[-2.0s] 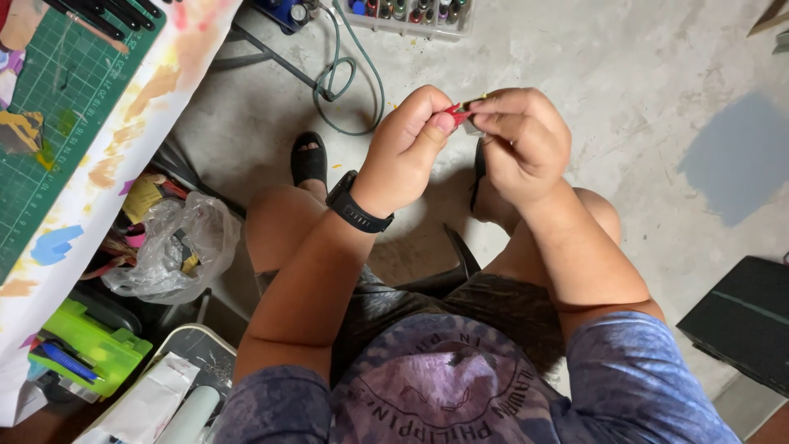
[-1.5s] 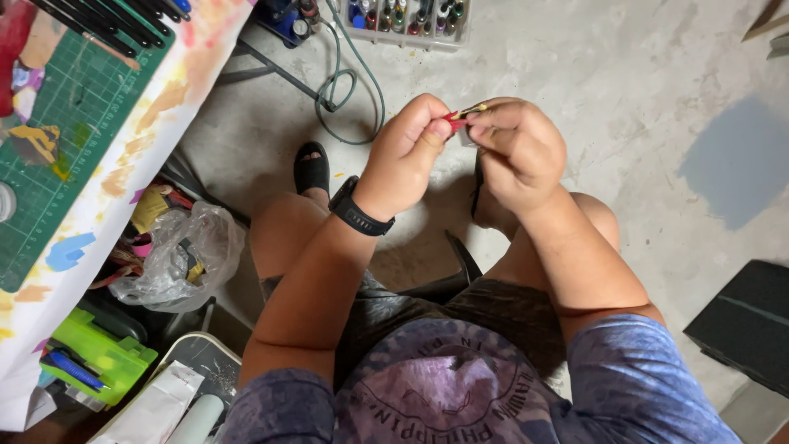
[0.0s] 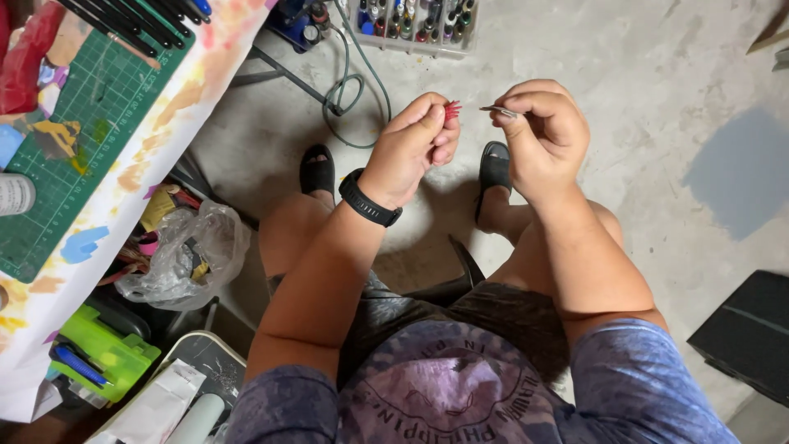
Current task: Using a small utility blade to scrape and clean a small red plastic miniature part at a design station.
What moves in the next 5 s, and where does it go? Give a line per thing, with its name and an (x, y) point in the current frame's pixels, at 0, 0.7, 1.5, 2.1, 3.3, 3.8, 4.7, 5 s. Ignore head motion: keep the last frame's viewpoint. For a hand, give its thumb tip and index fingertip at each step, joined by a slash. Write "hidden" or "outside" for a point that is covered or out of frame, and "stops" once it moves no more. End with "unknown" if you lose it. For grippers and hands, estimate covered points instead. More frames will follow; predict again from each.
small red miniature hand: (451, 112) (457, 119) (459, 121) (521, 110) (523, 93) (511, 89) (522, 121) (520, 124)
folded gray and yellow sandpaper: (498, 111) (481, 129) (480, 121) (637, 85) (561, 87) (573, 76) (544, 132) (544, 138)
left hand: (442, 104)/(449, 128) (448, 112)/(455, 128) (451, 117)/(458, 139) (518, 118)/(517, 101) (523, 101)/(519, 81) (515, 93)/(509, 72) (523, 125)/(522, 108) (521, 127)/(519, 114)
right hand: (504, 106)/(511, 107) (479, 124)/(484, 123) (486, 120)/(484, 126) (650, 82)/(655, 80) (534, 83)/(550, 78) (568, 77)/(569, 68) (543, 121)/(538, 127) (542, 140)/(536, 142)

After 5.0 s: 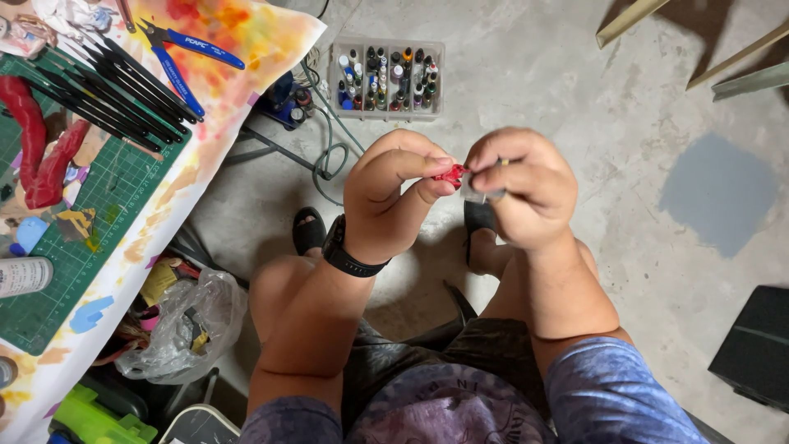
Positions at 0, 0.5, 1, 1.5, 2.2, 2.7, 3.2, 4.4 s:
left hand: (452, 178)/(449, 167) (456, 183)/(455, 174) (457, 182)/(457, 174) (456, 188)/(459, 178) stops
right hand: (478, 186)/(476, 187) (480, 164)/(481, 167) (478, 177)/(480, 179) (481, 179)/(478, 181) (483, 200)/(480, 201) (480, 191)/(478, 195) (483, 183)/(481, 180) (483, 192)/(483, 185)

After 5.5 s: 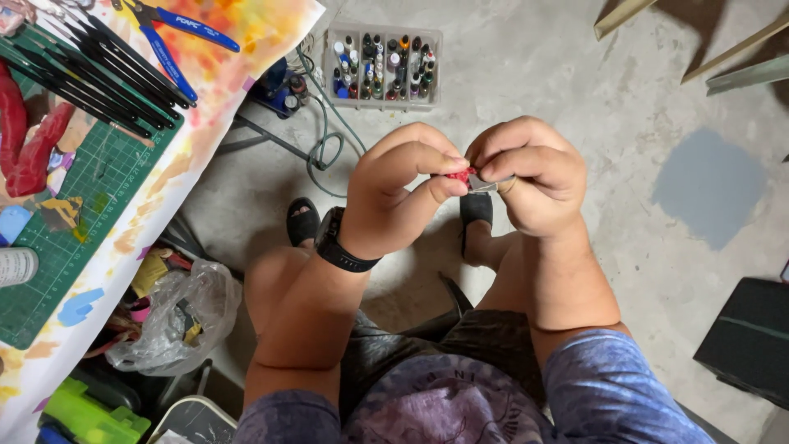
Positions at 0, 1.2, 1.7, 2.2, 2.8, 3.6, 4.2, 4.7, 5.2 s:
small red miniature hand: (460, 176) (462, 171) (468, 169) (469, 177) (469, 178) (466, 166) (468, 163) (451, 156) (450, 152)
folded gray and yellow sandpaper: (482, 181) (484, 188) (497, 151) (486, 163) (486, 167) (508, 142) (489, 158) (477, 139) (497, 142)
left hand: (470, 178)/(459, 172) (468, 172)/(462, 170) (468, 169)/(467, 161) (472, 173)/(472, 170) (471, 175)/(471, 175) (466, 167)/(459, 163) (468, 162)/(461, 156) (453, 163)/(448, 158) (449, 152)/(444, 149)
right hand: (483, 174)/(483, 177) (487, 183)/(483, 191) (522, 135)/(494, 151) (507, 143)/(487, 163) (507, 152)/(484, 169) (510, 155)/(541, 116) (482, 153)/(491, 150) (472, 133)/(478, 138) (491, 134)/(504, 133)

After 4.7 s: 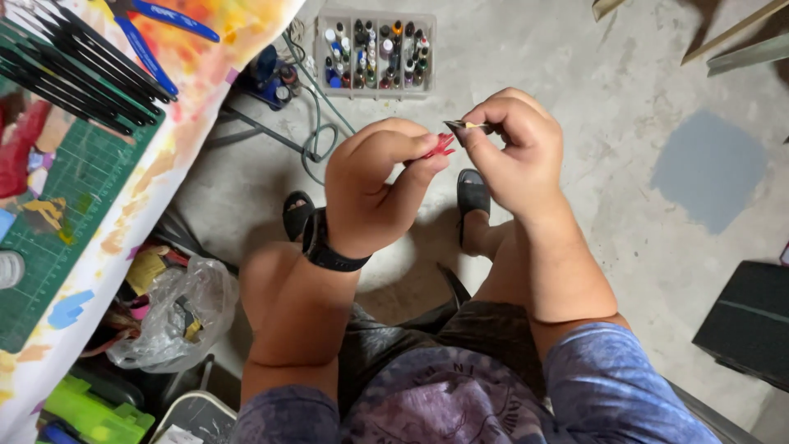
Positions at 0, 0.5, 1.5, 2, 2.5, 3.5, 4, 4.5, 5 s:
small red miniature hand: (439, 147) (439, 142) (435, 126) (443, 128) (435, 122) (429, 123) (438, 124) stops
folded gray and yellow sandpaper: (467, 127) (488, 130) (470, 133) (470, 126) (492, 100) (471, 105) (457, 117) (468, 119) (478, 110)
left hand: (441, 154)/(436, 148) (437, 142)/(433, 140) (426, 127)/(424, 123) (428, 124)/(429, 125) (420, 111)/(411, 139) (417, 108)/(412, 132) (424, 116)/(417, 136) (427, 114)/(423, 135) (423, 110)/(427, 129)
right hand: (462, 121)/(468, 126) (482, 122)/(495, 120) (458, 127)/(471, 130) (466, 116)/(481, 115) (498, 89)/(512, 95) (477, 98)/(485, 101) (464, 110)/(461, 108) (479, 111)/(475, 116) (480, 100)/(493, 85)

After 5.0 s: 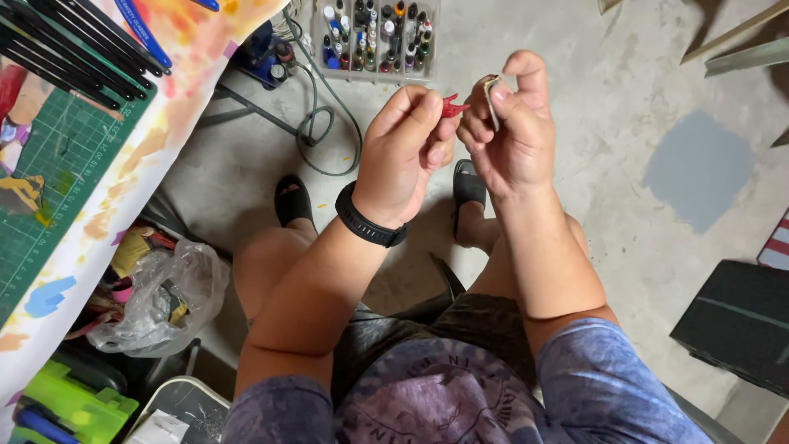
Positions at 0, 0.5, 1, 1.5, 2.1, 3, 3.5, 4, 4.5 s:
folded gray and yellow sandpaper: (491, 100) (524, 89) (502, 114) (487, 95) (478, 111) (517, 131) (511, 131) (497, 123) (488, 127)
left hand: (435, 98)/(438, 118) (447, 114)/(448, 112) (457, 122)/(452, 112) (455, 122)/(450, 116) (454, 122)/(447, 118) (439, 119)/(431, 114) (437, 117)/(430, 112) (443, 119)/(441, 115) (449, 124)/(441, 125)
right hand: (493, 90)/(508, 75) (530, 95)/(498, 82) (503, 119)/(484, 94) (491, 105)/(481, 100) (480, 114)/(463, 95) (517, 127)/(491, 122) (514, 132)/(497, 129) (508, 127)/(498, 110) (494, 124)/(493, 117)

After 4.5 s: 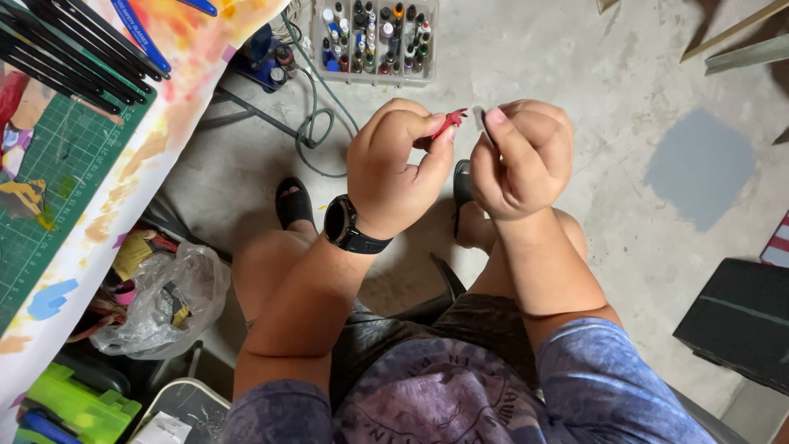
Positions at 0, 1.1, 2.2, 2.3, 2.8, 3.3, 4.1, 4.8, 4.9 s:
small red miniature hand: (451, 121) (471, 136) (464, 142) (463, 141) (469, 148) (466, 143) (459, 137) (442, 118) (445, 115)
folded gray and yellow sandpaper: (485, 126) (552, 102) (481, 138) (493, 134) (505, 163) (493, 163) (478, 156) (478, 187) (510, 182)
left hand: (446, 123)/(438, 124) (456, 137)/(447, 136) (459, 141)/(447, 152) (452, 140)/(443, 152) (463, 149)/(453, 144) (465, 145)/(449, 143) (450, 137)/(452, 125) (439, 119)/(439, 107) (436, 119)/(437, 105)
right hand: (490, 123)/(489, 115) (565, 128)/(556, 112) (474, 126)/(485, 135) (487, 122)/(496, 130) (496, 156)/(509, 164) (487, 151)/(493, 162) (493, 142)/(476, 155) (482, 200)/(478, 184) (507, 183)/(510, 185)

